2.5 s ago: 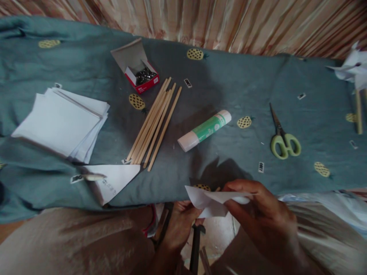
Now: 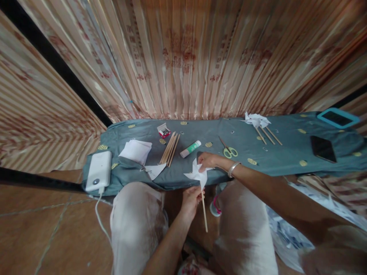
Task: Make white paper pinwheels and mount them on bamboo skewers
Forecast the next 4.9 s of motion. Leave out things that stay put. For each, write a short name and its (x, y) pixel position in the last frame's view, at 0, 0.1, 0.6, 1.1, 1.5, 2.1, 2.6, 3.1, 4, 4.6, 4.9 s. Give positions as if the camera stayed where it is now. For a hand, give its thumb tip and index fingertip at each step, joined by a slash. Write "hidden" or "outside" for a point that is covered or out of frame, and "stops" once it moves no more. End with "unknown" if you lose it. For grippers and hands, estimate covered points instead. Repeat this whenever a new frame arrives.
white paper pinwheel: (198, 174) (198, 175) (198, 169) (195, 153) (194, 143) (196, 141) (200, 143) (202, 145) (202, 148) (204, 151) (207, 148)
bamboo skewer: (204, 208) (204, 208) (198, 205) (191, 183) (189, 168) (191, 165) (192, 168) (193, 168) (193, 164) (195, 164) (196, 161)
left hand: (205, 187)/(203, 190) (205, 187)/(203, 190) (202, 184)/(201, 188) (199, 166)/(196, 169) (197, 155)/(193, 158) (198, 152)/(195, 156) (200, 156)/(198, 160) (200, 157)/(198, 163) (199, 157)/(195, 164) (202, 159)/(197, 166) (201, 159)/(196, 167)
right hand: (193, 166)/(196, 165) (198, 174)/(199, 168) (199, 170)/(200, 164) (197, 153)/(197, 151) (196, 142)/(197, 142) (206, 139)/(203, 141) (204, 142)/(203, 141) (202, 144)/(201, 143) (202, 148)/(202, 148) (203, 152)/(204, 151) (206, 147)/(206, 146)

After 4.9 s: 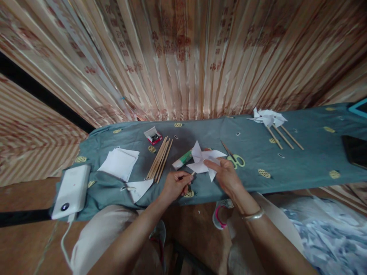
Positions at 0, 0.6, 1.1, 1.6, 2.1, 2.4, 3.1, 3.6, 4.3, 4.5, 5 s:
white paper pinwheel: (204, 161) (201, 165) (193, 169) (193, 170) (189, 167) stops
bamboo skewer: (190, 179) (178, 186) stops
small metal thumbtack: hidden (201, 165) (193, 170) stops
left hand: (197, 175)/(191, 184) (186, 165)/(188, 159) (197, 175)/(195, 171) (196, 174)/(194, 171) (192, 170)/(190, 169) stops
right hand: (202, 161)/(204, 158) (202, 167)/(201, 163) (193, 172)/(192, 164) (193, 172)/(192, 163) (203, 160)/(207, 154) (192, 167)/(193, 168) (190, 169)/(192, 170) (195, 167)/(197, 169) (197, 171)/(198, 170) (192, 172)/(193, 172) (193, 171)/(194, 174)

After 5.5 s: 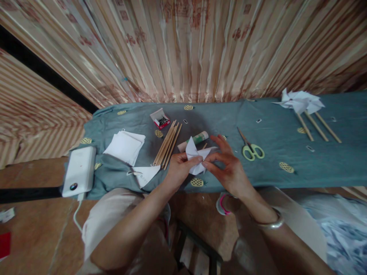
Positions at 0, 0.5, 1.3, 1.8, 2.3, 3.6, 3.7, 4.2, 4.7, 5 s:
white paper pinwheel: (199, 157) (201, 162) (201, 161) (200, 156) (203, 158) (205, 161) (205, 162) (204, 162) (202, 158) (199, 156)
left hand: (206, 158)/(202, 160) (206, 160)/(205, 162) (207, 159)/(206, 159) (202, 155)/(200, 154) (207, 158)/(204, 158) (211, 166)/(207, 163) (211, 166)/(208, 162) (210, 165)/(208, 164) (204, 160)/(203, 158) (202, 156)/(201, 154)
right hand: (203, 162)/(204, 165) (205, 165)/(205, 168) (205, 163)/(205, 166) (229, 151)/(230, 153) (222, 159)/(221, 160) (210, 157)/(213, 160) (209, 157)/(213, 160) (209, 158)/(212, 161) (215, 158)/(213, 157) (209, 169)/(205, 166)

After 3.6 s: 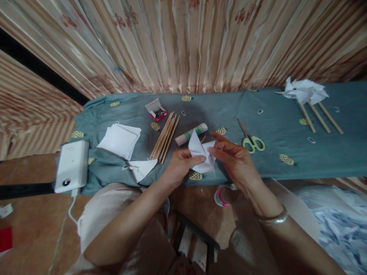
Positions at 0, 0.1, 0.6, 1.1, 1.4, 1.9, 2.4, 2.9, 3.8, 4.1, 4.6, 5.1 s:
white paper pinwheel: (204, 154) (203, 155) (203, 155) (200, 151) (198, 149) (200, 150) (200, 152) (200, 157) (202, 157) (201, 156) (201, 157) (201, 148)
left hand: (210, 159)/(206, 156) (210, 159)/(206, 155) (209, 158)/(207, 157) (203, 153)/(202, 151) (201, 149)/(199, 146) (203, 153)/(201, 151) (204, 155)/(202, 155) (207, 159)/(204, 157) (210, 163)/(205, 156) (208, 160)/(205, 157) (206, 158)/(203, 157) (201, 149)/(199, 147)
right hand: (209, 149)/(213, 153) (208, 150)/(212, 153) (208, 151)/(211, 153) (214, 150)/(212, 149) (208, 162)/(204, 159) (205, 156)/(205, 157) (206, 156)/(207, 159) (206, 159)/(209, 162) (206, 159)/(211, 160) (206, 158)/(211, 160) (205, 159)/(210, 161) (218, 141)/(213, 143)

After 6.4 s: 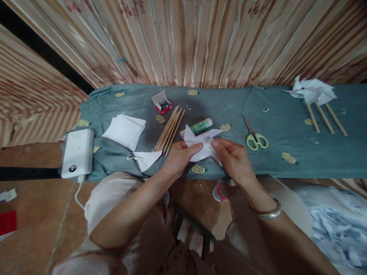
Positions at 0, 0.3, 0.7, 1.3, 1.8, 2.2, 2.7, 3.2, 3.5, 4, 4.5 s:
white paper pinwheel: (204, 144) (204, 144) (204, 144) (204, 144) (204, 145) (200, 145) (200, 146) (200, 146) (199, 145) (199, 145) (191, 135)
left hand: (207, 145)/(205, 148) (206, 146)/(205, 149) (208, 146)/(205, 148) (208, 146)/(205, 148) (206, 146)/(204, 148) (206, 147)/(202, 149) (205, 148)/(203, 149) (205, 148)/(202, 150) (204, 146)/(202, 149) (204, 148)/(203, 146) (194, 135)/(189, 135)
right hand: (211, 142)/(208, 151) (210, 142)/(207, 151) (207, 144)/(206, 149) (211, 142)/(207, 146) (218, 145)/(215, 142) (213, 151)/(206, 147) (211, 152)/(204, 149) (210, 153)/(202, 150) (210, 153)/(200, 150) (211, 153)/(202, 147) (240, 136)/(235, 131)

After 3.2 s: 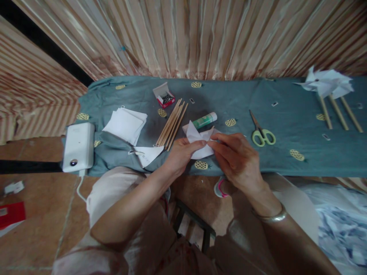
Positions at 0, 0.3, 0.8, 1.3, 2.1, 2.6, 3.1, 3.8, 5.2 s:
white paper pinwheel: (204, 141) (203, 140) (203, 140) (194, 129) (189, 123) (192, 124) (193, 127) (196, 131) (196, 143)
left hand: (209, 144)/(206, 145) (208, 141)/(206, 145) (209, 143)/(206, 142) (198, 129)/(193, 130) (192, 125)/(186, 125) (195, 126)/(189, 127) (196, 129)/(191, 129) (198, 134)/(193, 136) (205, 146)/(199, 146)
right hand: (215, 149)/(206, 145) (215, 149)/(204, 145) (216, 149)/(206, 143) (247, 131)/(241, 126) (239, 138)/(234, 141) (214, 150)/(211, 152) (214, 150)/(212, 152) (227, 143)/(225, 145) (206, 147)/(204, 150)

